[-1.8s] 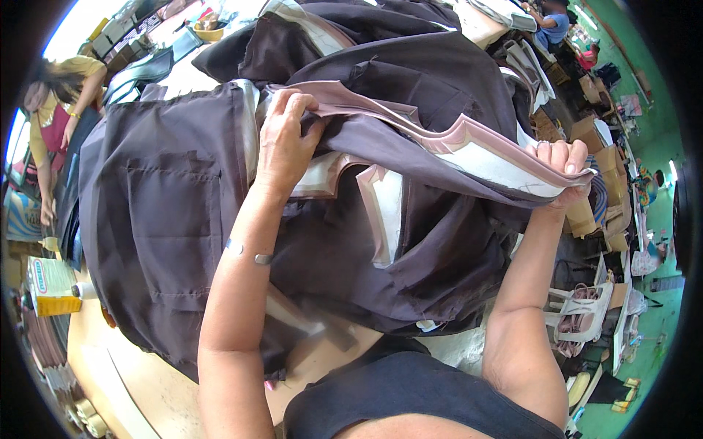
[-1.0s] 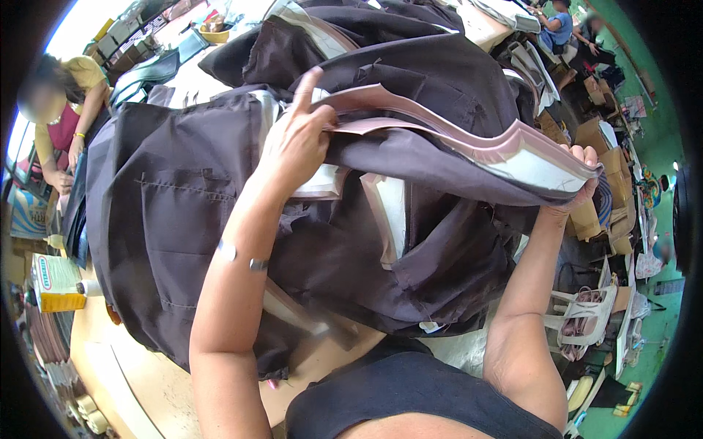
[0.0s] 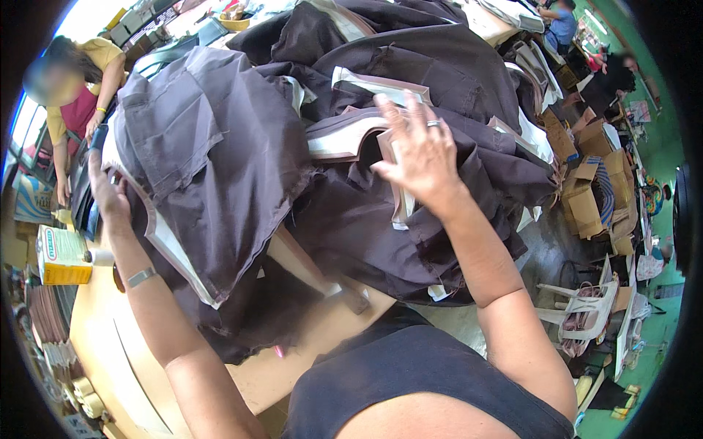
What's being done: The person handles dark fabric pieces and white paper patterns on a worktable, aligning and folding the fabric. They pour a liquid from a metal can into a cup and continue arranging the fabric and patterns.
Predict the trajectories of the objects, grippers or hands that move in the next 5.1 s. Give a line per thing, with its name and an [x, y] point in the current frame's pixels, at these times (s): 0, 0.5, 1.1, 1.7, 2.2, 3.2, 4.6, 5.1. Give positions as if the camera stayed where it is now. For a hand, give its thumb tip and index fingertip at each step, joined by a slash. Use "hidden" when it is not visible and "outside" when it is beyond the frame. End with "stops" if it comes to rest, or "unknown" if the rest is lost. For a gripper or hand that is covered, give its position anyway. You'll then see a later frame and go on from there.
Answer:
dark fabric lining with pocket and pink-white trim: [209, 170] [185, 266] stops
dark fabric lining with pink-white trim: [368, 209] [402, 140] [191, 91] [241, 163] [231, 165] stops
bunch of dark fabric pieces: [406, 60] [406, 60] [406, 60] [406, 60] [390, 67] [401, 104] [332, 14] [332, 14]
crumpled dark fabric piece: hidden hidden hidden [466, 151] [466, 151] hidden [483, 147] [477, 132]
folded dark fabric piece with white strip: hidden hidden hidden [414, 250] [414, 250] [414, 250] [380, 144] [387, 164]
left hand: [96, 159]/[92, 155] [252, 141]/[211, 91] [63, 96]/[68, 77] [135, 161]/[103, 148] [309, 142]/[307, 107] [376, 73]/[373, 65] [388, 110]/[407, 68] [415, 133]/[419, 90]
right hand: [375, 164]/[374, 101] [480, 41]/[473, 6] [158, 43]/outside [319, 136]/[320, 101] [406, 99]/[424, 81] [390, 43]/[386, 37] [468, 71]/[471, 42] [499, 168]/[520, 164]

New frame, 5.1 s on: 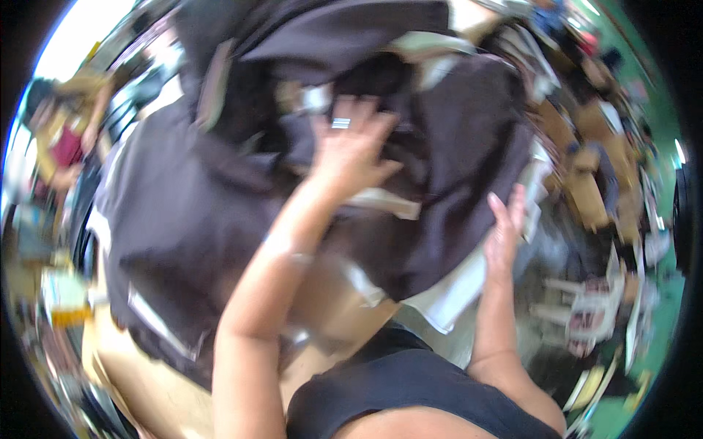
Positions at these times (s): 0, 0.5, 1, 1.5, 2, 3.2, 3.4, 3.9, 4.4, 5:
crumpled dark fabric piece: [467, 154] [474, 145] [465, 143] [435, 131] [442, 147] [456, 98] [455, 103] [439, 93] [451, 97] [450, 100]
folded dark fabric piece with white strip: [368, 192] [386, 164] [375, 167] [355, 158] [349, 133] [354, 179] stops
left hand: [390, 165]/[391, 114] [385, 221]/[378, 180] [382, 222]/[373, 179] [398, 216]/[403, 151] [367, 147]/[387, 98] [385, 321]/[385, 312] [408, 352]/[415, 341] [372, 278]/[381, 262] [311, 319]/[314, 314] [141, 319]/[126, 321]
right hand: [493, 196]/[518, 186] [495, 158]/[505, 136] [487, 143]/[481, 128] [436, 58]/[435, 46] [430, 22]/[431, 25] [384, 126]/[404, 105] [377, 145]/[404, 117] [379, 128]/[381, 121] [433, 162]/[445, 143] [384, 286]/[377, 269]

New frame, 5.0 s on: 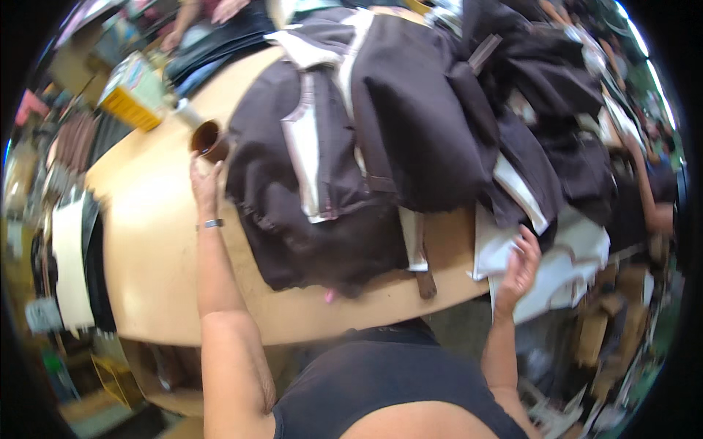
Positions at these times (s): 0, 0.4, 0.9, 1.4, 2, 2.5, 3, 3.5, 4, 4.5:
brown cup: [209, 140] [207, 153] [218, 236] [411, 277] [461, 232] [456, 240] [449, 238] [449, 239] [442, 239] [466, 238]
black thread snips: hidden hidden hidden hidden hidden hidden [639, 143] [639, 143] [584, 160] hidden
white pattern piece with pink edging: [500, 250] [500, 250] [500, 250] [500, 250] [500, 250] [562, 231] [580, 232] [587, 233] stops
left hand: [219, 162]/[197, 153] [212, 155]/[200, 166] [216, 255]/[199, 253] [380, 300]/[363, 277] [425, 252]/[424, 239] [429, 261]/[438, 231] [423, 259]/[436, 229] [428, 262]/[445, 228] [423, 262]/[442, 228] [467, 258]/[464, 208]
right hand: [512, 255]/[519, 239] [375, 255]/[374, 223] [398, 228]/[396, 201] [455, 240]/[467, 221] [548, 249]/[554, 237] [566, 253]/[565, 249] [568, 224]/[565, 235] [566, 226]/[563, 230] [599, 177]/[600, 172] [526, 210]/[528, 199]

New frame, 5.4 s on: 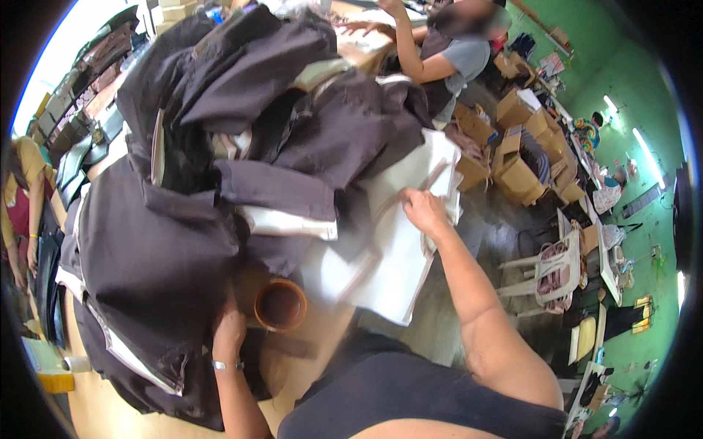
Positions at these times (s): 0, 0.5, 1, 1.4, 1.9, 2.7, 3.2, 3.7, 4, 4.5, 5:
pink-handled brush: [246, 416] [246, 416] [246, 416] [246, 416] [246, 416] [246, 416] [246, 416] [246, 416] [246, 416] [253, 420] [265, 426]
left hand: [234, 310]/[230, 287] [242, 313]/[243, 293] [244, 305]/[244, 288] [241, 303]/[235, 284] [241, 306]/[232, 284] [257, 309]/[250, 288] [232, 380]/[226, 375] [218, 383]/[201, 370] [218, 373]/[196, 361] [208, 366]/[193, 356] [210, 367]/[194, 357]
right hand: [407, 198]/[405, 190] [395, 199]/[400, 186] [369, 234]/[360, 222] [387, 222]/[383, 209] outside outside [341, 408]/[324, 411] [242, 361]/[217, 344] [237, 364]/[221, 349] [255, 397]/[247, 392] [273, 426]/[262, 425]

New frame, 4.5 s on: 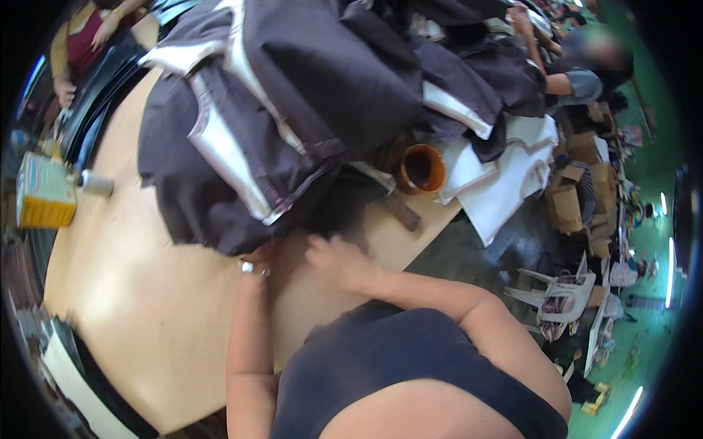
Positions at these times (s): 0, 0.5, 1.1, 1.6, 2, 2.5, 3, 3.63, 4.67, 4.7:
crumpled dark fabric piece: [505, 77] [505, 77] [505, 77] [505, 77] [505, 77] [505, 77] [505, 77] [505, 77] [503, 41] [506, 42]
brown cup: [421, 169] [421, 169] [421, 169] [421, 169] [409, 155] [407, 172] [403, 169] [405, 169] [419, 179] [419, 179]
pink-handled brush: [354, 278] [403, 274] [200, 256] [182, 250] [190, 259] stops
left hand: [277, 218]/[264, 201] [282, 219]/[272, 199] [218, 295]/[206, 274] [181, 243]/[176, 236] [185, 260]/[174, 250] [381, 163]/[377, 149] [372, 163]/[368, 145] [362, 168]/[359, 150] [471, 140]/[484, 120] [472, 135]/[486, 113]
right hand: [324, 266]/[318, 257] [400, 280]/[387, 276] [293, 282]/[279, 265] [410, 204]/[417, 178] [401, 175]/[412, 130] [407, 196]/[403, 150] [406, 190]/[397, 148] [406, 192]/[399, 147] [453, 39]/[476, 39] [455, 39]/[477, 38]

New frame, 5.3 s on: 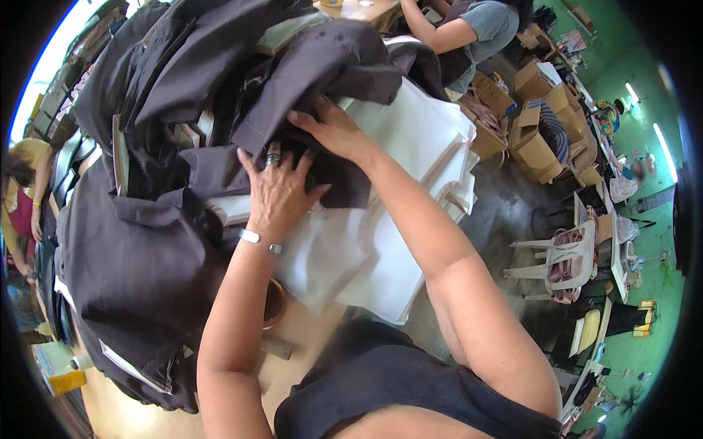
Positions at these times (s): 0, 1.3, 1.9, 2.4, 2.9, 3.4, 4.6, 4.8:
crumpled dark fabric piece: [324, 71] [282, 107] stops
brown cup: [271, 303] [266, 300] [268, 290] [269, 289] stops
white pattern piece with pink edging: [373, 198] [373, 198] [373, 198] [373, 198] [373, 198] [373, 198] [328, 254] [330, 258]
left hand: [322, 188]/[308, 152] [262, 359]/[256, 352] [279, 355]/[272, 343] [277, 355]/[270, 344] stops
right hand: [290, 115]/[303, 95] [272, 318]/[241, 284] [271, 310]/[245, 273] [275, 312]/[244, 277] [324, 250]/[321, 214] [373, 197]/[387, 178] [399, 179]/[400, 177] [399, 172]/[399, 171]

